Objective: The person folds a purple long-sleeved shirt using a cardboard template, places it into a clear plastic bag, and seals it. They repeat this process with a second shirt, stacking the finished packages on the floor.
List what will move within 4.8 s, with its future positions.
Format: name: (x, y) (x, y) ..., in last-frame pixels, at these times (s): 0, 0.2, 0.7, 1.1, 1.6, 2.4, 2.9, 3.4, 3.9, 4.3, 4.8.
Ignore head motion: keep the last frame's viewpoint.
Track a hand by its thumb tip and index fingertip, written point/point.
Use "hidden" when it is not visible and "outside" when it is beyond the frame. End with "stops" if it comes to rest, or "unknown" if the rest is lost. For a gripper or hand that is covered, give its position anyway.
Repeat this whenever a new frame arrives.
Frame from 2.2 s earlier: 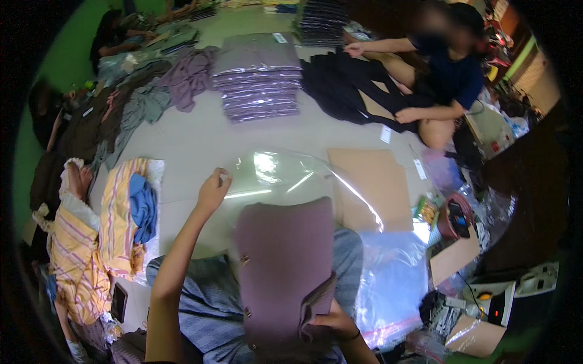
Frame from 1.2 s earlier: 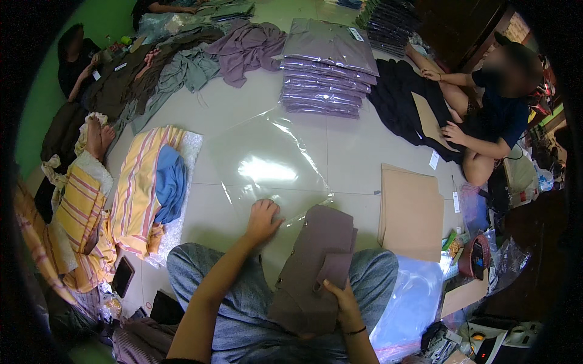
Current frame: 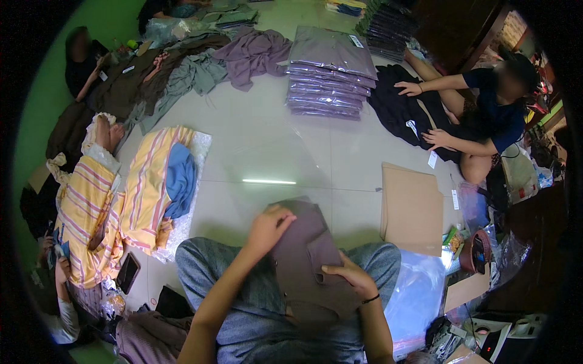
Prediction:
folded purple shirt: (310, 264) (307, 262) (320, 235) (303, 216) (305, 192) (308, 192) (315, 194) (309, 197) (299, 207) stops
clear plastic bag: (278, 180) (294, 206) (321, 205) (296, 186) (298, 181) (297, 184) (307, 183) (301, 181) (293, 190) stops
left hand: (293, 217)/(288, 215) (315, 246)/(311, 242) (284, 246)/(262, 217) (288, 210)/(291, 212) (286, 213)/(291, 221) (293, 216)/(295, 220) (293, 216)/(295, 219) (277, 216)/(284, 221) (274, 216)/(275, 219) (273, 217)/(268, 218) (258, 198)/(257, 202)
right hand: (323, 269)/(320, 249) (319, 265)/(318, 246) (331, 261)/(339, 233) (311, 221)/(308, 215) (315, 212)/(322, 184) (326, 212)/(324, 184) (320, 215)/(323, 196) (291, 232)/(292, 216) (290, 249)/(286, 228) (320, 242)/(330, 230) (334, 190)/(334, 195)

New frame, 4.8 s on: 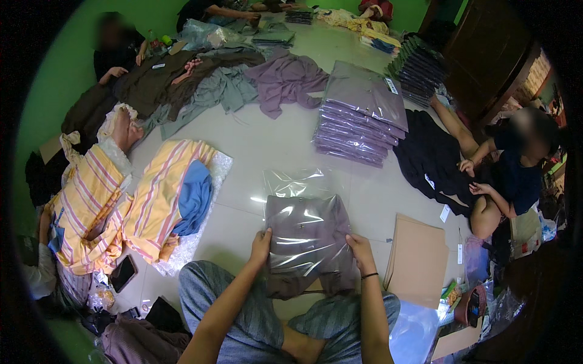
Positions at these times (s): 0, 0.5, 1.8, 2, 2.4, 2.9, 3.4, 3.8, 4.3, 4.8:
folded purple shirt: (310, 245) (304, 239) (296, 238) (296, 236) (292, 238) (293, 240) (297, 242) (298, 239) stops
left hand: (270, 229)/(267, 232) (271, 227)/(264, 228) (294, 276)/(289, 272) (305, 266)/(300, 250) (311, 251)/(302, 240) (323, 262)/(323, 249) (274, 255)/(269, 246) (263, 249)/(251, 233) (287, 257)/(286, 252) (259, 234)/(256, 232)
right hand: (346, 235)/(345, 239) (346, 242)/(345, 242) (315, 268)/(316, 265) (315, 268)/(317, 267) (323, 263)/(336, 247) (339, 250)/(340, 242) (330, 256)/(336, 250) (326, 261)/(332, 250) (294, 278)/(291, 260) (308, 259)/(304, 250)

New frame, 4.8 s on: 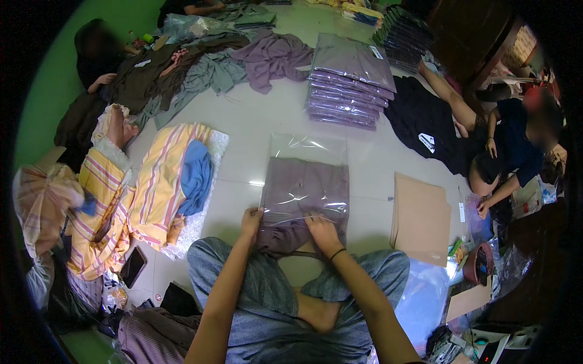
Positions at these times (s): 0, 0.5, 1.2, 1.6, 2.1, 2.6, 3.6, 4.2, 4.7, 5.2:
folded purple shirt: (304, 206) (308, 208) (309, 210) (310, 210) (304, 201) (322, 168) (306, 175) stops
clear plastic bag: (306, 186) (310, 187) (314, 192) (314, 195) (307, 187) (323, 163) (303, 182) (304, 180) (307, 184) (305, 186)
left hand: (263, 206)/(259, 206) (264, 208)/(266, 208) (267, 212)/(267, 212) (265, 217)/(262, 219) (260, 220)/(259, 221) (239, 145)/(246, 144) (253, 229)/(244, 224) (294, 222)/(295, 217) (303, 226)/(300, 222) (302, 254)/(301, 234)
right hand: (313, 225)/(309, 216) (318, 228)/(318, 225) (315, 252)/(312, 247) (348, 240)/(346, 240) (345, 237)/(345, 235) (404, 192)/(397, 186) (351, 249)/(350, 245) (304, 245)/(304, 235) (305, 246)/(306, 230) (301, 223)/(305, 209)

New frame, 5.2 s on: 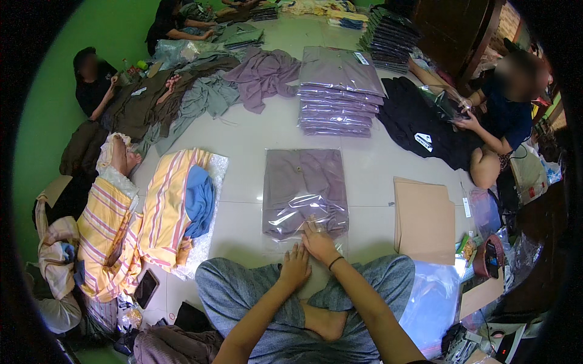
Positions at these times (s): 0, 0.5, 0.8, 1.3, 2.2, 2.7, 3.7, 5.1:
left hand: (308, 266)/(306, 247) (301, 243)/(300, 240) (289, 230)/(295, 228) (306, 244)/(303, 228) (318, 248)/(314, 232) (314, 249)/(309, 234) (317, 265)/(309, 243) (269, 225)/(266, 227)
right hand: (304, 236)/(307, 222) (309, 235)/(308, 218) (308, 230)/(309, 210) (308, 203)/(302, 193) (316, 213)/(309, 202) (307, 222)/(311, 200) (307, 242)/(308, 225) (325, 222)/(332, 203)

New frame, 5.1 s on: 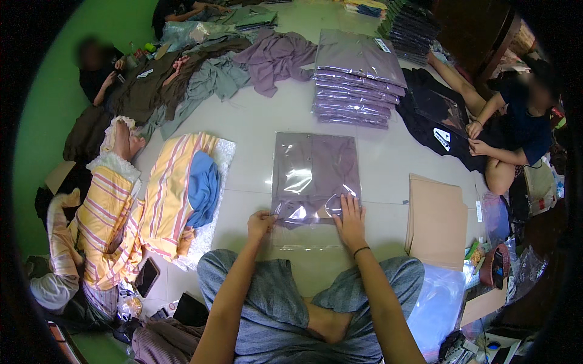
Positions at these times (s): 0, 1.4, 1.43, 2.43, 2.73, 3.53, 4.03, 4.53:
left hand: (276, 216)/(273, 217) (272, 241)/(268, 242) (272, 240)/(268, 242) (265, 234)/(267, 232) (264, 226)/(260, 227) (266, 216)/(264, 221) (269, 212)/(263, 209) (286, 222)/(276, 203)
right hand: (336, 216)/(344, 196) (311, 258)/(309, 258) (332, 255)/(331, 255) (363, 236)/(358, 231) (359, 230)/(362, 229) (361, 216)/(366, 217) (327, 219)/(325, 209) (321, 236)/(327, 210)

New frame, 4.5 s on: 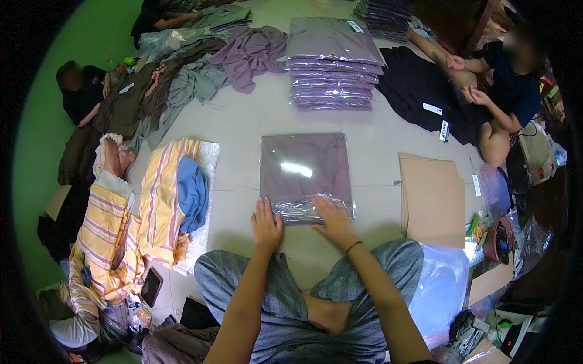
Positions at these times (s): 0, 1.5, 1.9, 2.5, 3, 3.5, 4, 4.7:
folded purple shirt: (305, 177) (299, 165) (303, 210) (304, 207) (305, 207) (303, 207) (307, 210) (309, 209)
clear plastic bag: (305, 179) (298, 163) (303, 210) (304, 208) (305, 207) (303, 207) (307, 210) (309, 208)
left hand: (278, 216)/(266, 198) (248, 165)/(235, 137) (296, 202)/(293, 183) unknown
right hand: (314, 227)/(317, 200) (362, 150)/(367, 139) (311, 205)/(315, 186) (311, 209)/(315, 189) (315, 206)/(318, 186) (313, 214)/(317, 195) (320, 196)/(330, 178) (312, 242)/(318, 221)

